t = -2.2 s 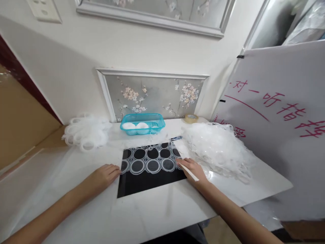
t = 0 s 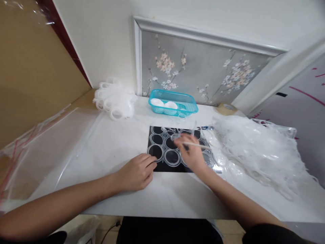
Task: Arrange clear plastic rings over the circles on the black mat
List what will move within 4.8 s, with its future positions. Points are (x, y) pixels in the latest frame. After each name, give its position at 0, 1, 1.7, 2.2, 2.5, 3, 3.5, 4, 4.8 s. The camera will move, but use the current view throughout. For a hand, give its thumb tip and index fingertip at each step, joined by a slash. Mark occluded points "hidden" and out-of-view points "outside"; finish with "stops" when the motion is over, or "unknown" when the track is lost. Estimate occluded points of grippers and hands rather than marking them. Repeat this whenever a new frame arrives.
white tweezers: (194, 144) (190, 155) (219, 154) (213, 158) (211, 160) (236, 160) (231, 158) (230, 160) (245, 159)
left hand: (152, 171)/(156, 168) (162, 183)/(168, 168) (164, 184)/(170, 171) (190, 184)/(188, 170) (189, 183)/(188, 171) (193, 184)/(192, 175) (207, 180)/(203, 167) (207, 180)/(204, 168) (214, 182)/(213, 169)
right hand: (180, 139)/(175, 140) (174, 157)/(172, 159) (201, 149)/(196, 149) (195, 159)/(191, 162) (193, 162)/(189, 163) (222, 151)/(215, 151) (215, 157)/(210, 162) (214, 157)/(208, 160) (231, 155)/(223, 157)

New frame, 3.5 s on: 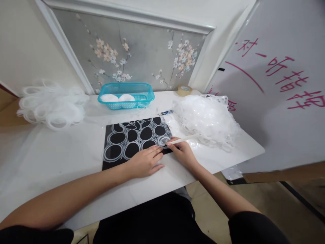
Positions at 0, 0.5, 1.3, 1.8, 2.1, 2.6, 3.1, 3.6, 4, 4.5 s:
white tweezers: (180, 140) (180, 141) (192, 137) (194, 135) (190, 141) (209, 115) (187, 137) (186, 137) (186, 137) (182, 129)
left hand: (164, 166)/(162, 155) (164, 167)/(163, 155) (170, 166)/(170, 154) (176, 159)/(175, 147) stops
right hand: (168, 143)/(165, 149) (168, 143)/(165, 148) (181, 137)/(178, 140) (182, 137)/(178, 139) (179, 141)/(174, 142) (207, 116)/(204, 118) (178, 138)/(176, 141) (179, 138)/(178, 145) (179, 138)/(178, 145) (184, 134)/(181, 134)

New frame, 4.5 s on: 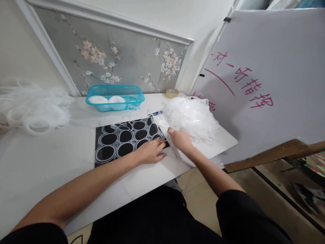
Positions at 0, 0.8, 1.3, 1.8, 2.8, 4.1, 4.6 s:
white tweezers: (171, 128) (169, 140) (168, 141) (168, 142) (181, 126) (187, 131) (183, 132)
left hand: (166, 155)/(166, 146) (157, 159)/(159, 151) (158, 159)/(159, 151) (158, 159)/(160, 151) (159, 156)/(155, 155) (146, 139)/(145, 138) (150, 137)/(142, 133)
right hand: (173, 132)/(171, 133) (159, 143)/(156, 147) (158, 144)/(156, 147) (158, 144)/(156, 146) (167, 130)/(165, 134) (176, 126)/(170, 127) (171, 126)/(168, 127)

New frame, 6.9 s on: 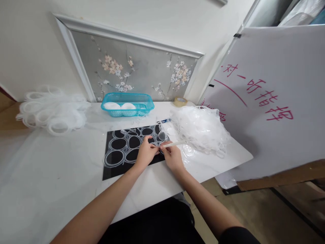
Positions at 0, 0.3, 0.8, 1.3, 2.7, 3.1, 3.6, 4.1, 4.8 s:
white tweezers: (173, 144) (172, 145) (192, 137) (180, 147) (172, 147) (176, 146) (176, 146) (176, 145) (181, 143)
right hand: (162, 146)/(160, 148) (161, 148)/(158, 153) (179, 136)/(178, 138) (166, 145)/(162, 150) (162, 149)/(159, 156) (164, 145)/(162, 148) (163, 146)/(160, 150) (163, 146)/(160, 149) (165, 145)/(163, 146)

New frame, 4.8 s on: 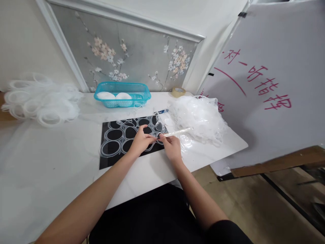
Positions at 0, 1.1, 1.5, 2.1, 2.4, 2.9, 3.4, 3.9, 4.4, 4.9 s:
white tweezers: (177, 132) (175, 134) (175, 133) (177, 133) (176, 134) (175, 135) (173, 137) (182, 121) (152, 64) (194, 61)
clear plastic ring: (161, 138) (161, 138) (162, 138) (161, 138) (161, 138) (161, 138) (162, 135) (160, 134) (112, 107) (149, 105)
left hand: (157, 138)/(148, 126) (156, 138)/(148, 125) (156, 138)/(151, 126) (152, 151)/(157, 145) (153, 151)/(160, 145) (153, 151)/(160, 145) (152, 150)/(160, 145) (150, 131)/(150, 123) (77, 94)/(82, 93) (128, 101)/(125, 98)
right hand: (161, 134)/(159, 136) (160, 135)/(157, 142) (162, 135)/(159, 141) (163, 139)/(161, 142) (163, 140)/(160, 142) (163, 140)/(161, 142) (170, 133)/(164, 133) (167, 123)/(165, 125) (158, 51)/(154, 62) (200, 54)/(195, 42)

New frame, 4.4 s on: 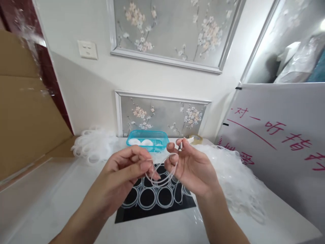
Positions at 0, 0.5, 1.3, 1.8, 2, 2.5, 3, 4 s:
white tweezers: (181, 145) (206, 142) (185, 193) (184, 195) (180, 225) (213, 168) (170, 178) (173, 180)
clear plastic ring: (161, 171) (178, 166) hidden hidden hidden hidden hidden hidden
clear plastic ring: (165, 197) (165, 197) (165, 197) (165, 197) (165, 197) (177, 174) (158, 190) (153, 197)
left hand: (149, 164)/(150, 162) (165, 160)/(162, 157) (164, 224)/(167, 213) (164, 226)/(169, 215) (164, 225)/(168, 213) (161, 226)/(167, 219) (153, 192)/(156, 179) (151, 199)/(151, 180)
right hand: (185, 140)/(182, 144) (210, 136)/(205, 136) (169, 198)/(166, 201) (170, 200)/(166, 203) (170, 211)/(163, 210) (192, 162)/(189, 163) (169, 174)/(168, 178) (170, 175)/(170, 180)

